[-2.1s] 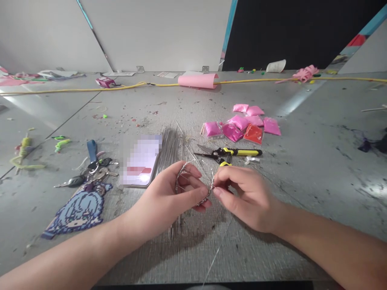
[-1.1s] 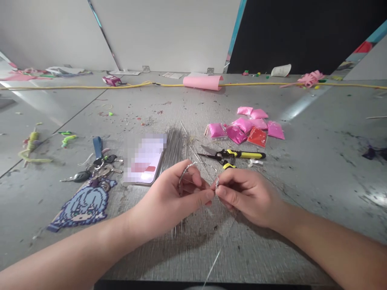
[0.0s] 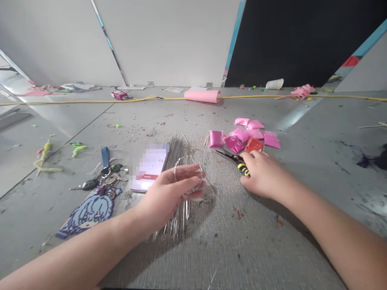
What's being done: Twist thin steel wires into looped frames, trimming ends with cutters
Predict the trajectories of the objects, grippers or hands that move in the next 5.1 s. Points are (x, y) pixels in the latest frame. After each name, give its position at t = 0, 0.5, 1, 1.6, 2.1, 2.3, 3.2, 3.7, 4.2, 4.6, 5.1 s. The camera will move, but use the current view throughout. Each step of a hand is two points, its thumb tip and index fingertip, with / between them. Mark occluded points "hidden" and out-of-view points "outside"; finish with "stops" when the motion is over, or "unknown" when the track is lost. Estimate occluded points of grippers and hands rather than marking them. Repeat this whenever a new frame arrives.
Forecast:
twisted wire loop frame: (189, 175) (179, 168) (183, 172) (178, 177) (181, 194) (180, 194) (172, 188) (172, 186) (175, 181) (175, 176) (176, 173)
yellow and black pliers: (238, 161) (231, 169) (224, 176) (228, 180) (228, 185) (228, 185) (224, 187) (227, 189) (225, 191) (217, 186) (219, 188)
left hand: (200, 176)/(200, 168) (189, 165)/(189, 160) (182, 168)/(192, 164) (175, 170)/(181, 189) (165, 174)/(187, 188) (166, 177)/(193, 184) (194, 186)/(190, 186) (192, 187)/(192, 191) (194, 178)/(192, 182) (196, 178)/(193, 172) (196, 175)/(192, 164)
right hand: (246, 172)/(242, 160) (232, 173)/(224, 157) (227, 181)/(220, 166) (226, 181)/(221, 161) (228, 184)/(223, 175) (229, 185)/(223, 177) (227, 186)/(220, 175) (232, 191)/(223, 181) (227, 194)/(220, 185) (215, 190)/(213, 186) (207, 201)/(216, 168)

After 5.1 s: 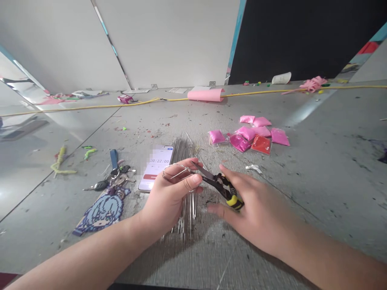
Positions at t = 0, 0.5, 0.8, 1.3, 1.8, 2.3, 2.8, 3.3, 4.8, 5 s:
twisted wire loop frame: (181, 172) (179, 168) (178, 169) (180, 170) (180, 175) (178, 173) (184, 170) (188, 182) (206, 196) (211, 198)
yellow and black pliers: (225, 188) (227, 189) (229, 188) (229, 191) (229, 191) (232, 162) (241, 156) (279, 143) (313, 161) (313, 161)
left hand: (201, 175)/(197, 163) (195, 168)/(191, 162) (196, 167)/(188, 167) (199, 169)/(191, 174) (199, 174)/(193, 180) (197, 171)/(193, 171) (200, 168)/(197, 165) (185, 154)/(201, 163) (221, 200)/(221, 193) (215, 192)/(213, 181)
right hand: (214, 200)/(221, 168) (226, 199)/(226, 196) (222, 197)/(229, 198) (221, 200)/(236, 209) (225, 201)/(233, 203) (227, 167)/(234, 166) (238, 163)/(248, 157) (268, 150)/(291, 146) (223, 190)/(212, 195) (226, 185)/(214, 191)

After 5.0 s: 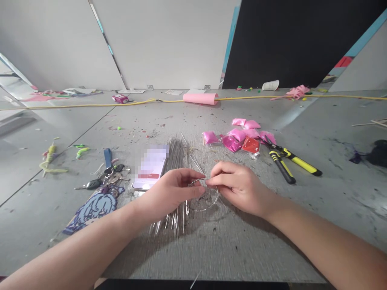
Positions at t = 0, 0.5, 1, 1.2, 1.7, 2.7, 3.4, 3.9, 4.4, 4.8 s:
twisted wire loop frame: (203, 194) (193, 177) (192, 183) (193, 187) (194, 193) (192, 185) stops
short thin steel wire: hidden hidden hidden hidden (240, 172) (211, 181) (206, 181) (205, 184) stops
left hand: (207, 189)/(205, 179) (194, 165)/(193, 169) (194, 164)/(192, 170) (196, 165)/(195, 170) (198, 172)/(196, 175) (199, 169)/(193, 177) (199, 171)/(196, 171) (200, 170)/(198, 177) (198, 169)/(198, 174) (199, 170)/(197, 177)
right hand: (217, 182)/(206, 188) (242, 163)/(246, 164) (246, 165)/(248, 169) (245, 166)/(249, 170) (248, 169)/(248, 172) (216, 179)/(218, 183) (211, 181)/(209, 186) (209, 183)/(209, 188) (208, 183)/(207, 188) (210, 190)/(206, 193)

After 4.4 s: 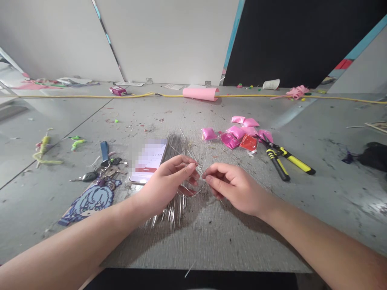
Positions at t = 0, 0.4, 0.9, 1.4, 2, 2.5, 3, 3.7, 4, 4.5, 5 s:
left hand: (197, 163)/(196, 168) (197, 165)/(195, 172) (198, 165)/(198, 169) (197, 164)/(197, 170) (200, 167)/(199, 171) (198, 165)/(198, 169) (201, 169)/(200, 171) (201, 167)/(200, 172) (202, 168)/(200, 173) (203, 172)/(200, 174) (202, 172)/(200, 173)
right hand: (206, 177)/(205, 183) (207, 184)/(204, 188) (207, 183)/(202, 187) (206, 184)/(202, 188) (206, 186)/(205, 190) (204, 183)/(204, 186) (204, 184)/(203, 185) (204, 186)/(204, 189) (204, 185)/(205, 190) (204, 187)/(205, 190) (204, 188)/(205, 193)

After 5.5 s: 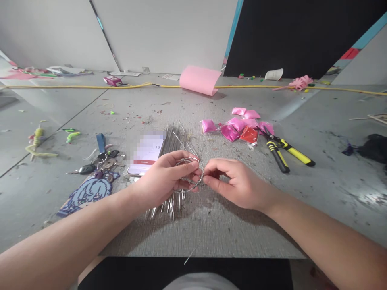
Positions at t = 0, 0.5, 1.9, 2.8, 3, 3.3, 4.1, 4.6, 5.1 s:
twisted wire loop frame: (189, 174) (189, 177) (194, 179) (195, 184) stops
short thin steel wire: (202, 175) (204, 179) (208, 171) (206, 168) (207, 167) (204, 166) (203, 168) (203, 171) (202, 172)
left hand: (200, 162)/(198, 162) (202, 167)/(201, 165) (205, 176)/(204, 173) (207, 175)/(207, 169) (206, 172)/(205, 170) (205, 167)/(200, 170) (205, 167)/(200, 175) (204, 167)/(199, 178) (202, 165)/(199, 181)
right hand: (205, 180)/(206, 184) (210, 184)/(207, 187) (211, 167)/(208, 159) (211, 170)/(207, 180) (210, 170)/(207, 179) (208, 169)/(201, 172) (203, 170)/(202, 172) (205, 181)/(196, 171) (204, 179)/(193, 171)

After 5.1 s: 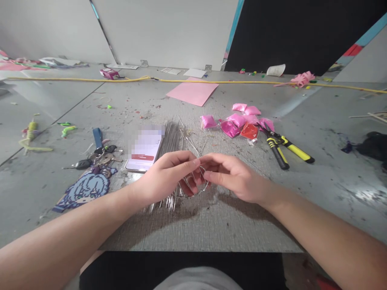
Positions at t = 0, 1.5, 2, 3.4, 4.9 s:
short thin steel wire: (201, 168) (201, 168) (202, 168) (202, 171) (204, 181)
right hand: (203, 175)/(192, 166) (201, 172)/(197, 167) (198, 193)/(194, 168) (200, 191)/(196, 171) (199, 191)/(201, 179)

